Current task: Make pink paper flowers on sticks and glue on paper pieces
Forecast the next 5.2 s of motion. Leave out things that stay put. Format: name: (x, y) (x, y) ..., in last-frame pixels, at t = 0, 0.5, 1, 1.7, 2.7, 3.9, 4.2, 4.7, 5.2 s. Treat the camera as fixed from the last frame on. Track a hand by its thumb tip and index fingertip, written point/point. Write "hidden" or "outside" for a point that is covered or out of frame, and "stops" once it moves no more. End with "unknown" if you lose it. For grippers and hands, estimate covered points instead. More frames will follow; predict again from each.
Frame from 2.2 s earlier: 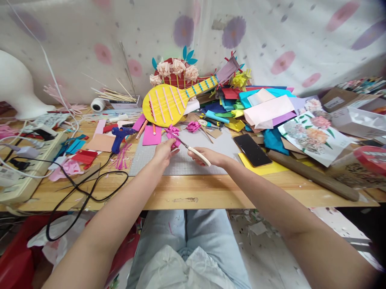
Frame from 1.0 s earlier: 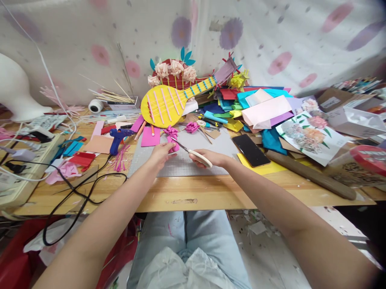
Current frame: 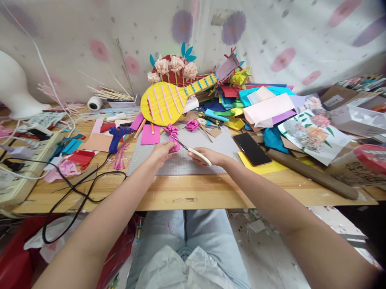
white-handled scissors: (193, 152) (188, 152) (184, 148) (188, 151) (178, 136) (186, 134) (189, 135) stops
pink paper petal: (174, 148) (171, 147) (170, 150) (168, 146) (168, 145) (178, 145) (180, 147) (182, 150) (180, 148)
pink paper offcut: hidden hidden hidden hidden (160, 140) (159, 144) (148, 139) (136, 139) (112, 145)
left hand: (178, 143)/(176, 145) (173, 144)/(173, 145) (174, 149)/(173, 151) (170, 145)/(171, 143) (166, 140)/(164, 141) (162, 138)/(160, 142) (150, 133)/(147, 135) (135, 136)/(130, 135) (103, 136)/(92, 127)
right hand: (186, 155)/(195, 157) (181, 155)/(190, 157) (175, 151)/(186, 154) (185, 159)/(191, 159) (164, 144)/(172, 139) (177, 148)/(184, 142) (183, 149)/(186, 144) (184, 153)/(189, 148) (181, 150)/(187, 146)

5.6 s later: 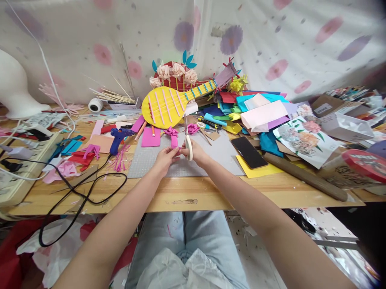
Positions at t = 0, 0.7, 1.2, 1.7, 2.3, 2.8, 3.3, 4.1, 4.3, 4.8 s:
white-handled scissors: (188, 140) (185, 153) (184, 152) (185, 147) (220, 145) stops
pink paper petal: (180, 151) (172, 152) (170, 152) (164, 152) (159, 150) (161, 148) (177, 148) (191, 142) stops
small folded pink paper strip: (174, 141) (174, 141) (174, 141) (174, 141) (174, 141) (174, 141) (174, 141) (177, 143) (176, 141) (158, 142)
left hand: (181, 147)/(178, 149) (173, 150)/(173, 149) (172, 150)/(171, 149) (167, 149)/(164, 150) (161, 147)/(157, 148) (163, 144)/(159, 146) (183, 147)/(178, 150) (175, 146)/(167, 137) (175, 146)/(171, 138) (158, 147)/(155, 146)
right hand: (176, 150)/(184, 146) (183, 160)/(189, 154) (182, 160)/(189, 154) (180, 152)/(189, 150) (218, 148)/(224, 150) (210, 143)/(218, 141) (178, 153)/(178, 145) (192, 145)/(194, 141) stops

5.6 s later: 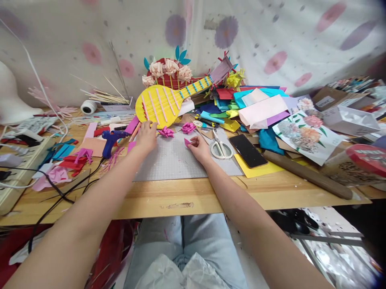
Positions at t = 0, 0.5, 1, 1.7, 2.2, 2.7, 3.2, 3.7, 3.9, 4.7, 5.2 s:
blue hot glue gun: (112, 139) (112, 139) (112, 139) (112, 139) (112, 139) (112, 139) (112, 138) (95, 124) (114, 120) (203, 135) (198, 141)
pink paper petal: (188, 143) (187, 143) (194, 137) (170, 154) (161, 151) stops
pink paper flower: (166, 132) (168, 129) (174, 138) stops
left hand: (154, 137)/(157, 125) (166, 132)/(167, 128) (174, 136)/(172, 134) (170, 152)/(167, 146) (159, 150)/(159, 148) (157, 151)/(157, 148) (121, 144)/(108, 138) (104, 132)/(95, 131) (123, 130)/(118, 127) (162, 149)/(159, 145) (150, 149)/(150, 147)
right hand: (188, 145)/(190, 141) (188, 144)/(190, 142) (193, 139)/(196, 136) (171, 155)/(174, 152) (179, 150)/(180, 149) (208, 135)/(208, 136) (204, 139)/(203, 138) (200, 140)/(199, 140) (184, 145)/(183, 145) (195, 140)/(196, 140) (193, 148)/(193, 148)

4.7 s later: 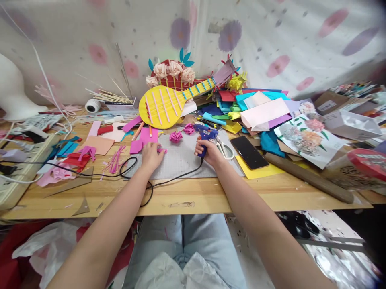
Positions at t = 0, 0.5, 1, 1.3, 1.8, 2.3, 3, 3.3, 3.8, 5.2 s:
blue hot glue gun: (206, 135) (200, 142) (245, 127) (237, 128) (204, 136) stops
pink paper petal: (163, 150) (163, 150) (163, 150) (163, 150) (161, 150) (159, 151) (158, 151) (157, 149) (157, 150) (152, 147)
left hand: (164, 148)/(161, 144) (153, 148)/(152, 146) (122, 156)/(122, 155) (123, 153)/(124, 150) (162, 150)/(158, 150) (157, 149)/(156, 149) (159, 150)/(156, 153) (156, 148)/(155, 150) (155, 149)/(154, 150) (155, 150)/(152, 145)
right hand: (198, 140)/(199, 140) (195, 148)/(195, 148) (238, 125)/(238, 133) (230, 129)/(231, 133) (200, 143)/(199, 141) (197, 145)/(197, 142) stops

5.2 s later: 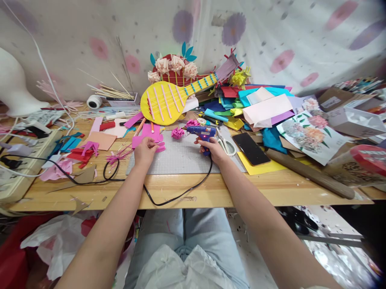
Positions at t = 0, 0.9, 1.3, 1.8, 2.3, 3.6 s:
pink paper petal: (154, 143) (162, 134) (166, 133) (164, 140) (165, 143) (166, 142)
left hand: (157, 146)/(154, 141) (161, 140)/(162, 130) (167, 138)/(164, 132) (165, 144)/(163, 143) (164, 139)/(163, 138) (168, 141)/(167, 141)

